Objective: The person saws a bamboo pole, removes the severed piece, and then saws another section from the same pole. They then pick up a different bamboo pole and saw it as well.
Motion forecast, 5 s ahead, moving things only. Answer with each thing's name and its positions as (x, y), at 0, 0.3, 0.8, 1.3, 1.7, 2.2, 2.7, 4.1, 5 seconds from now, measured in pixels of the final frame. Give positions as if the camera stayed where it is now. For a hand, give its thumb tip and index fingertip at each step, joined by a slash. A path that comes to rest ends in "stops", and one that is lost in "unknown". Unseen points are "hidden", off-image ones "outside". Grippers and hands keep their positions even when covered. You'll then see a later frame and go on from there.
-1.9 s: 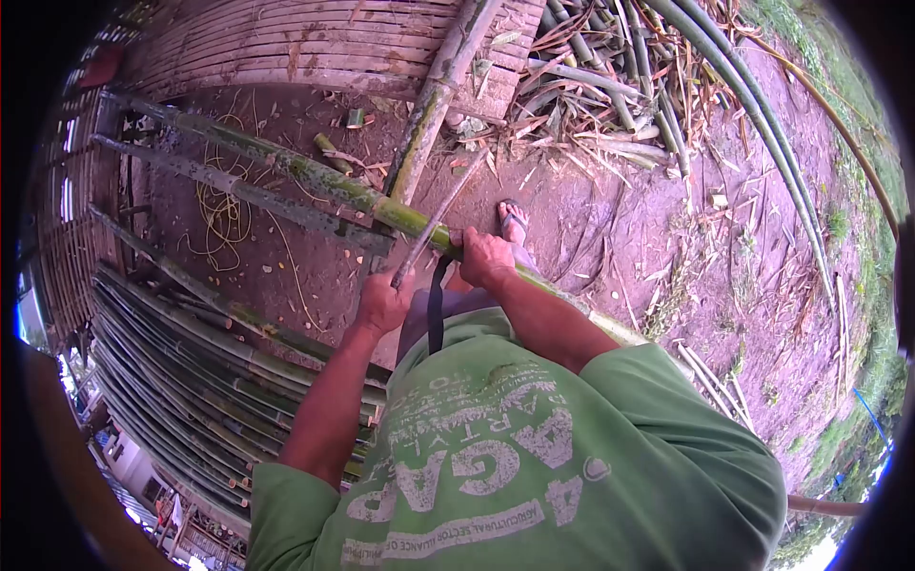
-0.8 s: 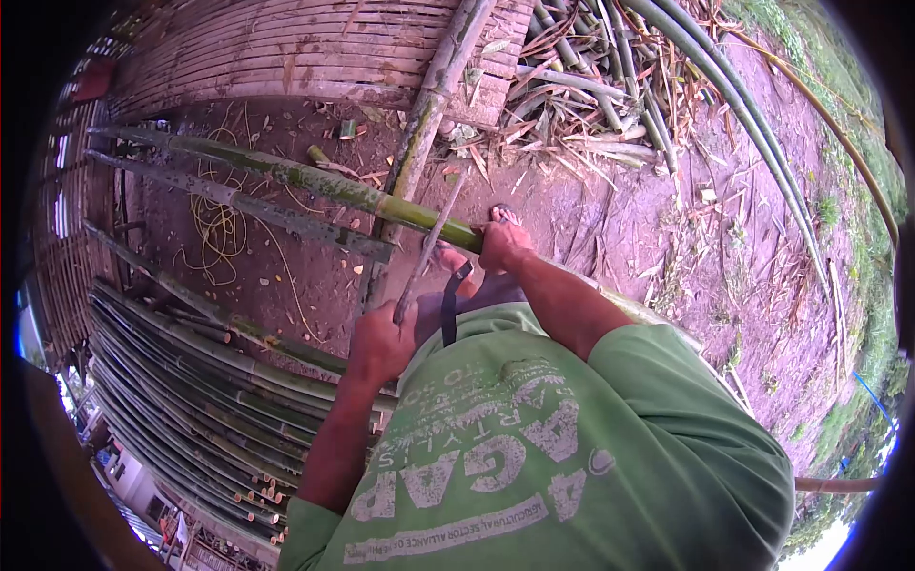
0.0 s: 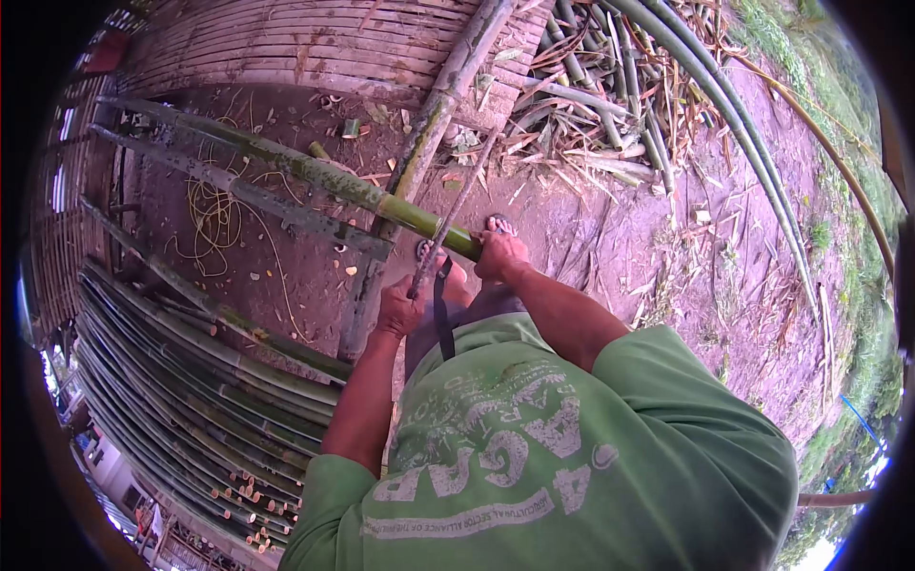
bow saw: (452, 214) (408, 299) (430, 259) (439, 238) (453, 211) (446, 227) (404, 309) (335, 463) (322, 454)
mottled green bamboo pole: (307, 168) (296, 166) (291, 163) (289, 156) (299, 162) (271, 130) (271, 130) (153, 400) (170, 404)
pale tapered bamboo piece: hidden hidden hidden hidden hidden (468, 263) (731, 144) hidden hidden
left hand: (426, 283)/(417, 289) (383, 378)/(373, 388) (408, 323)/(403, 325) (420, 293)/(413, 297) (442, 259)/(434, 261) (440, 259)/(430, 262) (403, 338)/(391, 344) (392, 498)/(397, 493) (378, 486)/(380, 480)
right hand: (486, 258)/(488, 245) (487, 264)/(487, 251) (482, 262)/(478, 237) (487, 253)/(481, 230) (483, 254)/(488, 231) (492, 284)/(488, 263) (671, 135)/(660, 125) (335, 394)/(325, 352) (410, 317)/(392, 278)

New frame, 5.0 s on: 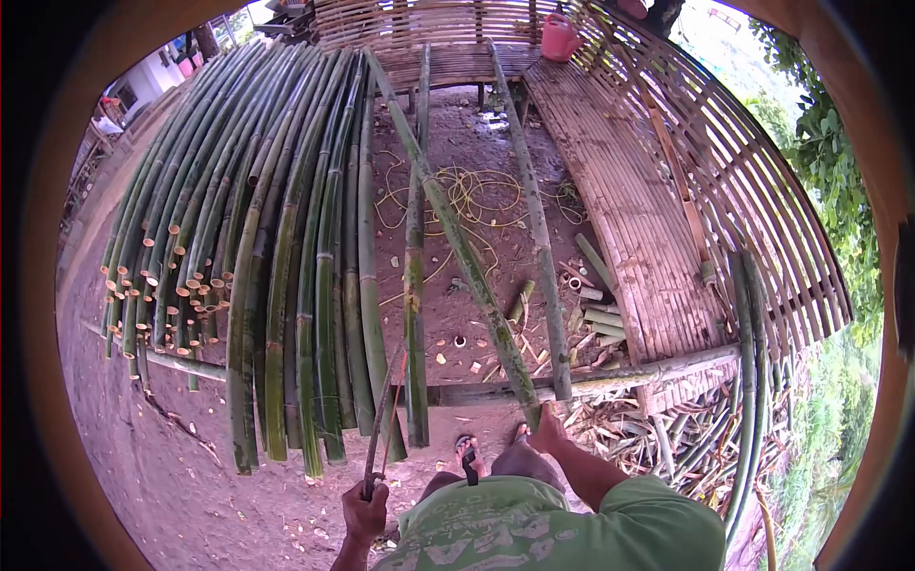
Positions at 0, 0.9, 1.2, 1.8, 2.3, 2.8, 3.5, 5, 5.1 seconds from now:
bow saw: (380, 414) (345, 442) (387, 411) (432, 377) (441, 362) (430, 378) (449, 384) (657, 368) (657, 367)
mottled green bamboo pole: (455, 236) (375, 250) (375, 250) (375, 250) (375, 250) (375, 250) (375, 250) hidden hidden
green bamboo pole with orange scars: (415, 243) (425, 249) (423, 237) (458, 233) (468, 226) (440, 239) (455, 277) hidden hidden
left hand: (382, 486)/(383, 484) (366, 514)/(370, 518) (381, 487)/(374, 499) (422, 451)/(407, 460) (430, 435)/(419, 444) (422, 465)/(415, 476) (418, 451)/(420, 462) (656, 401)/(639, 408) (653, 400)/(635, 403)
right hand: (524, 437)/(543, 409) (421, 433)/(437, 426) (425, 433)/(446, 417) (486, 434)/(504, 416) (506, 443)/(530, 424) (482, 428)/(505, 402) (477, 449)/(482, 425) (747, 437)/(757, 431) (744, 445)/(751, 439)

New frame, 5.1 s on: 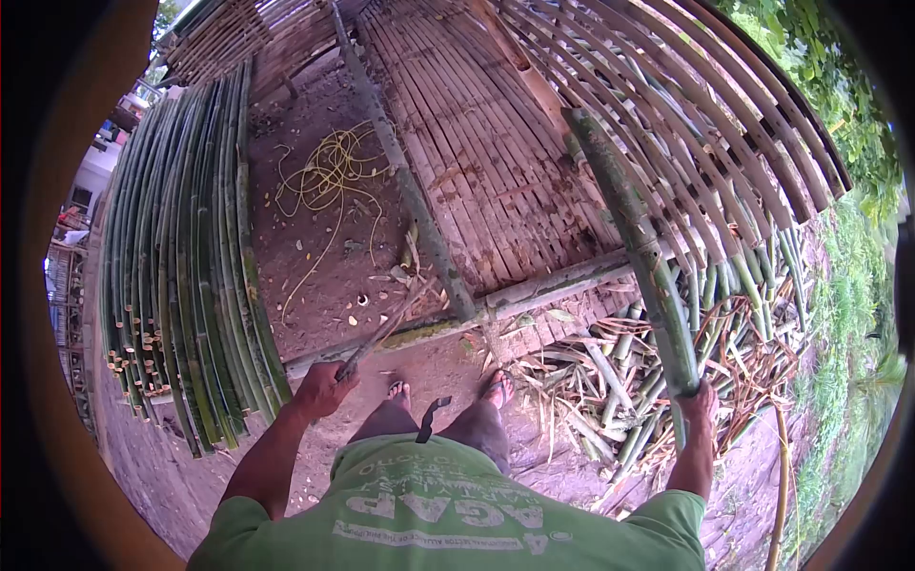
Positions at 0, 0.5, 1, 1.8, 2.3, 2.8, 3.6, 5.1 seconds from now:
bow saw: (386, 328) (347, 328) (298, 316) (320, 338) (345, 249) (371, 255) (324, 232) (315, 188)
long dark green bamboo pole: (661, 293) (348, 309) (315, 181) (289, 301) (258, 293) (377, 238) (266, 280) (322, 220)
left hand: (359, 377)/(346, 379) (325, 377)/(325, 383) (293, 360)/(291, 371) (324, 370)/(316, 381) (353, 277)/(345, 295) (386, 269)/(377, 290) (358, 249)/(343, 260) (297, 265)/(289, 256)
right hand: (679, 397)/(697, 385) (529, 479)/(544, 469) (312, 191)/(328, 164) (523, 481)/(537, 470) (497, 432)/(529, 389) (575, 466)/(591, 453) (537, 476)/(553, 465) (488, 476)/(508, 462)

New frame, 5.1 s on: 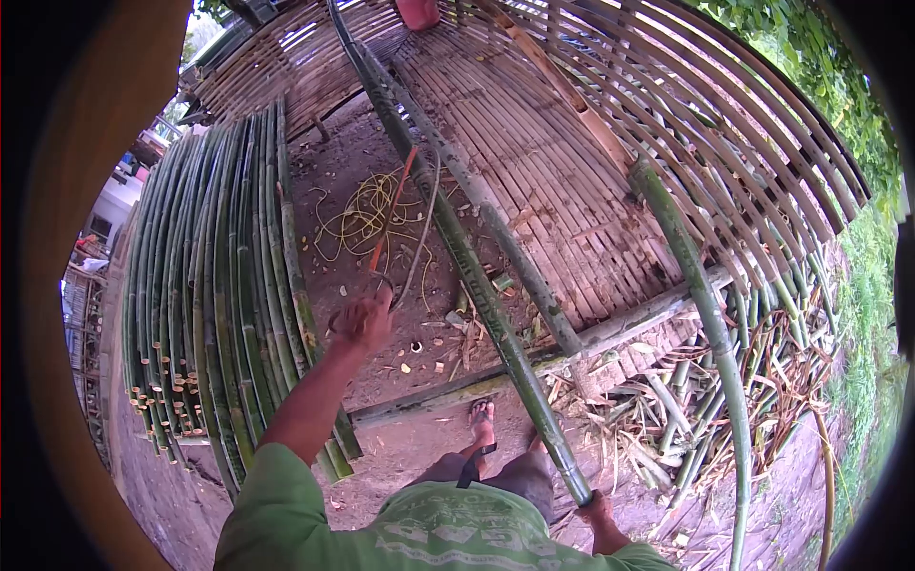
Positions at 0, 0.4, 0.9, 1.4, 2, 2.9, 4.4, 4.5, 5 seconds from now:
bow saw: (412, 226) (426, 219) (437, 230) (460, 235) (459, 211) (544, 381) (512, 434) (513, 439) (520, 445)
long dark green bamboo pole: (465, 257) (467, 269) (472, 280) (486, 294) (482, 278) (498, 328) (500, 368) (495, 353) (505, 354)
left hand: (391, 310)/(381, 300) (404, 307)/(402, 301) (416, 310)/(420, 295) (441, 315)/(443, 297) (440, 274)/(443, 263) (490, 419)/(474, 421) (436, 465)/(424, 463) (451, 477)/(435, 472) (471, 502)/(456, 501)
right hand: (572, 512)/(589, 496) (577, 520)/(588, 503) (574, 531)/(593, 519) (586, 531)/(605, 524) (581, 510)/(596, 501) (585, 506)/(595, 499) (570, 523)/(576, 511) (572, 521)/(581, 508) (542, 465)/(566, 437)

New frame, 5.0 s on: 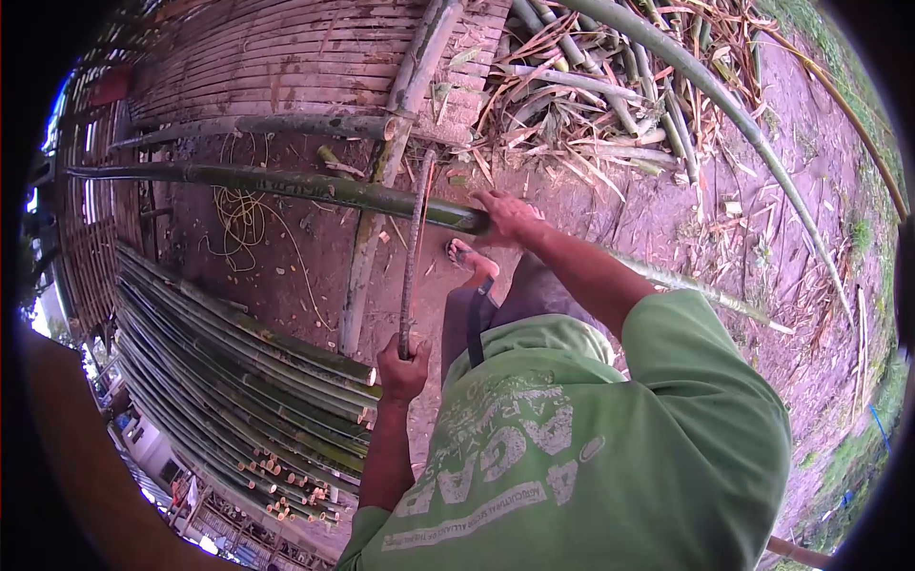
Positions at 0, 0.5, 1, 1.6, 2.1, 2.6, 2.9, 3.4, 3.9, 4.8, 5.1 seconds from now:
bow saw: (415, 250) (428, 312) (434, 327) (438, 267) (439, 270) (440, 281) (439, 322) (436, 302) (441, 237) (430, 275) (427, 365)
long dark green bamboo pole: (336, 191) (330, 227) (315, 217) (317, 215) (324, 225) (327, 239) (328, 243) (323, 237) (331, 239) (310, 249) (281, 284)
left hand: (426, 341)/(411, 353) (420, 395)/(414, 401) (423, 408)/(418, 409) (431, 337)/(429, 324) (435, 344)/(432, 329) (433, 354)/(430, 340) (435, 402)/(425, 392) (434, 375)/(429, 365) (439, 301)/(436, 292) (433, 339)/(429, 325) (431, 434)/(427, 424)
right hand: (480, 242)/(476, 196) (468, 271)/(465, 255) (464, 279)/(460, 260) (466, 277)/(463, 262) (467, 278)/(465, 262) (466, 285)/(463, 271) (466, 285)/(463, 272) (464, 291)/(462, 272) (461, 289)/(465, 269) (465, 288)/(464, 270) (469, 271)/(469, 247)

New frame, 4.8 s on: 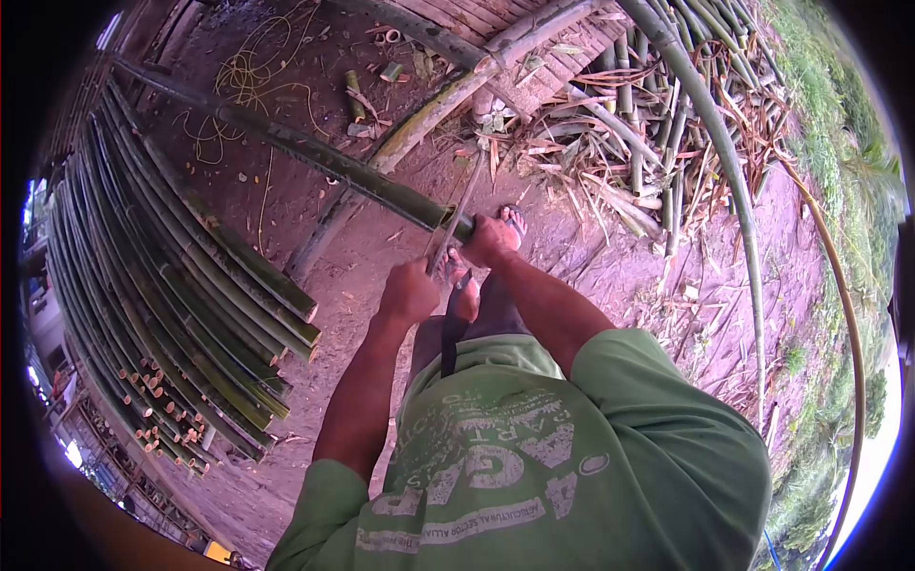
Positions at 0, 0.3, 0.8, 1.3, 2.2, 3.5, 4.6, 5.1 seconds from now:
bow saw: (457, 211) (411, 308) (324, 408) (332, 325) (384, 294) (355, 244) hidden (176, 11)
long dark green bamboo pole: (307, 148) (258, 171) stops
long tapered green bamboo section: hidden (475, 208) (554, 260) (543, 273) (412, 132) (350, 114) outside outside
left hand: (430, 280)/(429, 265) (388, 392)/(384, 380) (322, 473)/(318, 467) (301, 389)/(304, 378) (369, 382)/(361, 380) (368, 366)/(347, 381) outside outside
right hand: (472, 246)/(476, 229) (483, 230)/(489, 209) (499, 216)/(513, 187) (491, 235)/(504, 203) (458, 108)/(478, 43) (567, 281)/(570, 247) (392, 128)/(430, 90) (260, 87)/(326, 16)

